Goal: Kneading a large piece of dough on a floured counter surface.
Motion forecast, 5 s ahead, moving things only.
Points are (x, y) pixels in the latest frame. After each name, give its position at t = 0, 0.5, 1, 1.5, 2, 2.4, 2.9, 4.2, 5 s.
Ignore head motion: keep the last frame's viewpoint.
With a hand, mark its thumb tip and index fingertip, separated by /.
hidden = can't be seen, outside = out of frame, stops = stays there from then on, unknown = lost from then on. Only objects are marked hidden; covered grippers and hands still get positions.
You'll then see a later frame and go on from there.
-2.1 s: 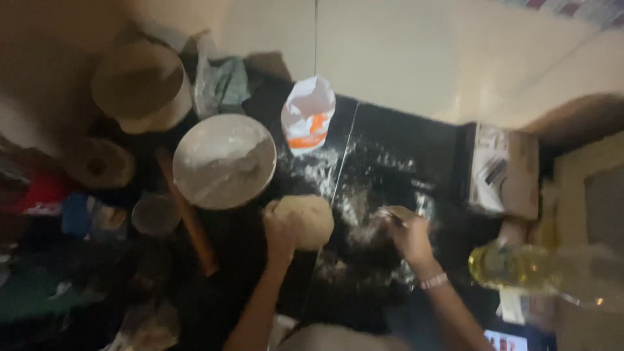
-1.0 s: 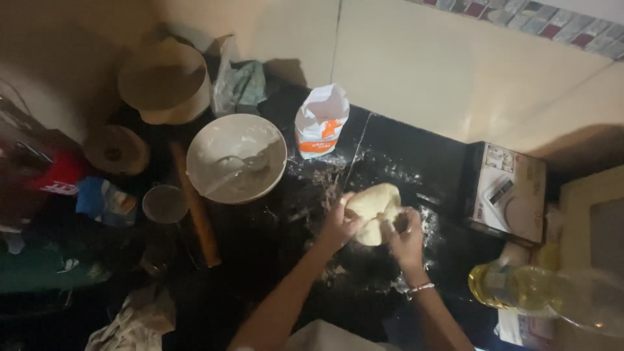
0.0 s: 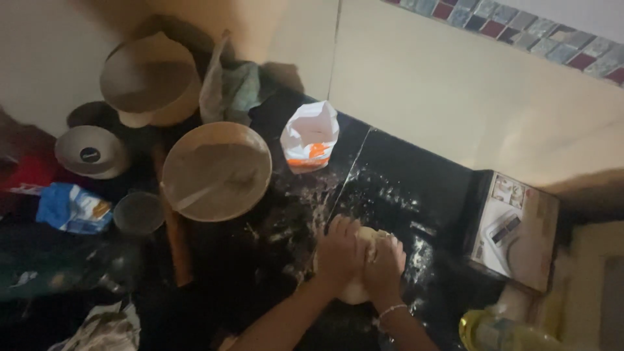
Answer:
large piece of pale dough: (359, 263) (366, 221) (352, 278) (359, 272) (373, 220) (363, 234) (355, 290) (359, 266) (354, 275)
left hand: (364, 242)/(356, 221) (375, 188)/(365, 183) (367, 265)/(349, 272) (364, 263)/(363, 240) (383, 191)/(376, 186) (382, 213)/(371, 216) (356, 300)/(354, 272) (365, 253)/(359, 247) (361, 271)/(352, 268)
right hand: (371, 248)/(377, 237) (383, 189)/(382, 191) (360, 262)/(364, 259) (366, 271)/(374, 258) (390, 195)/(391, 193) (383, 215)/(383, 213) (359, 307)/(363, 307) (369, 257)/(372, 252) (367, 268)/(367, 271)

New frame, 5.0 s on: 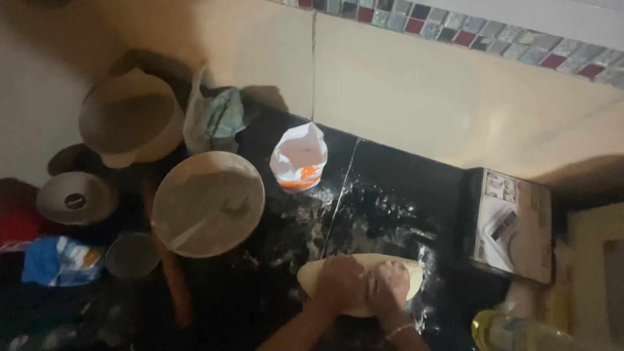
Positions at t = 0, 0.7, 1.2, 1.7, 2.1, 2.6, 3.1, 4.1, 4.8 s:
large piece of pale dough: (361, 282) (364, 213) (359, 284) (362, 302) (361, 297) (362, 249) (364, 218) (354, 286) (364, 216)
left hand: (367, 277)/(357, 275) (366, 174)/(364, 173) (361, 279)/(355, 272) (334, 302)/(320, 287) (354, 283)/(339, 268) (361, 232)/(351, 213) (359, 180)/(355, 183) (355, 293)/(355, 281) (372, 180)/(363, 178)
right hand: (372, 274)/(373, 276) (376, 177)/(375, 179) (371, 280)/(370, 270) (413, 279)/(403, 288) (388, 281)/(392, 272) (368, 236)/(375, 217) (374, 180)/(378, 184) (353, 296)/(362, 281) (371, 186)/(374, 185)

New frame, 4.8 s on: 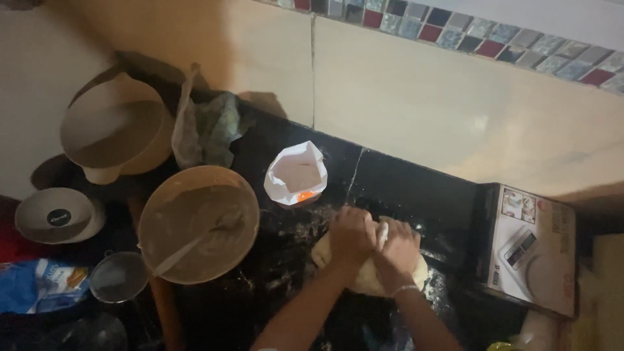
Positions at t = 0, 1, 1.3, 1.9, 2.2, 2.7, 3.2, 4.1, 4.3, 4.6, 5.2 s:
large piece of pale dough: (370, 262) (359, 350) (359, 325) (361, 249) (357, 275) outside (360, 327) (365, 305) outside outside (360, 310)
left hand: (379, 222)/(369, 219) outside/(347, 334) (355, 324)/(350, 301) (354, 205)/(351, 210) (355, 251)/(350, 258) outside (364, 312)/(351, 308) (367, 285)/(359, 280) outside outside (362, 296)/(357, 287)
right hand: (377, 227)/(381, 223) outside (358, 322)/(361, 329) (373, 206)/(375, 210) (359, 250)/(361, 246) outside (367, 313)/(370, 311) (367, 287)/(374, 274) outside outside (369, 290)/(372, 286)

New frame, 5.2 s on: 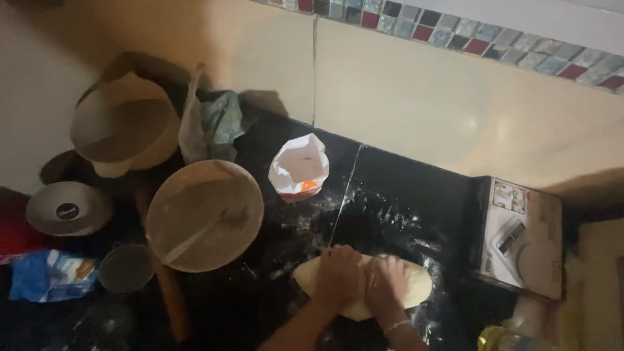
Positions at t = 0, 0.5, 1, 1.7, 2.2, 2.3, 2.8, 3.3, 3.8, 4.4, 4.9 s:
large piece of pale dough: (363, 284) (365, 241) (360, 306) (351, 321) (342, 296) (342, 288) (352, 264) (326, 340) (339, 306) (350, 234) (351, 310)
left hand: (364, 269)/(360, 261) (362, 200)/(360, 195) (364, 298)/(354, 290) (344, 347)/(330, 326) (344, 332)/(328, 320) (342, 329)/(326, 315) (312, 327)/(314, 327) (316, 312)/(319, 298) (340, 287)/(339, 264) (364, 201)/(363, 199) (375, 260)/(363, 277)
right hand: (371, 268)/(373, 264) (374, 199)/(375, 195) (366, 294)/(370, 290) (389, 299)/(380, 307) (343, 258)/(352, 254) (344, 240)/(352, 229) (358, 194)/(367, 203) (318, 350)/(317, 350) (350, 286)/(353, 264) (375, 221)/(378, 221) (390, 273)/(376, 269)

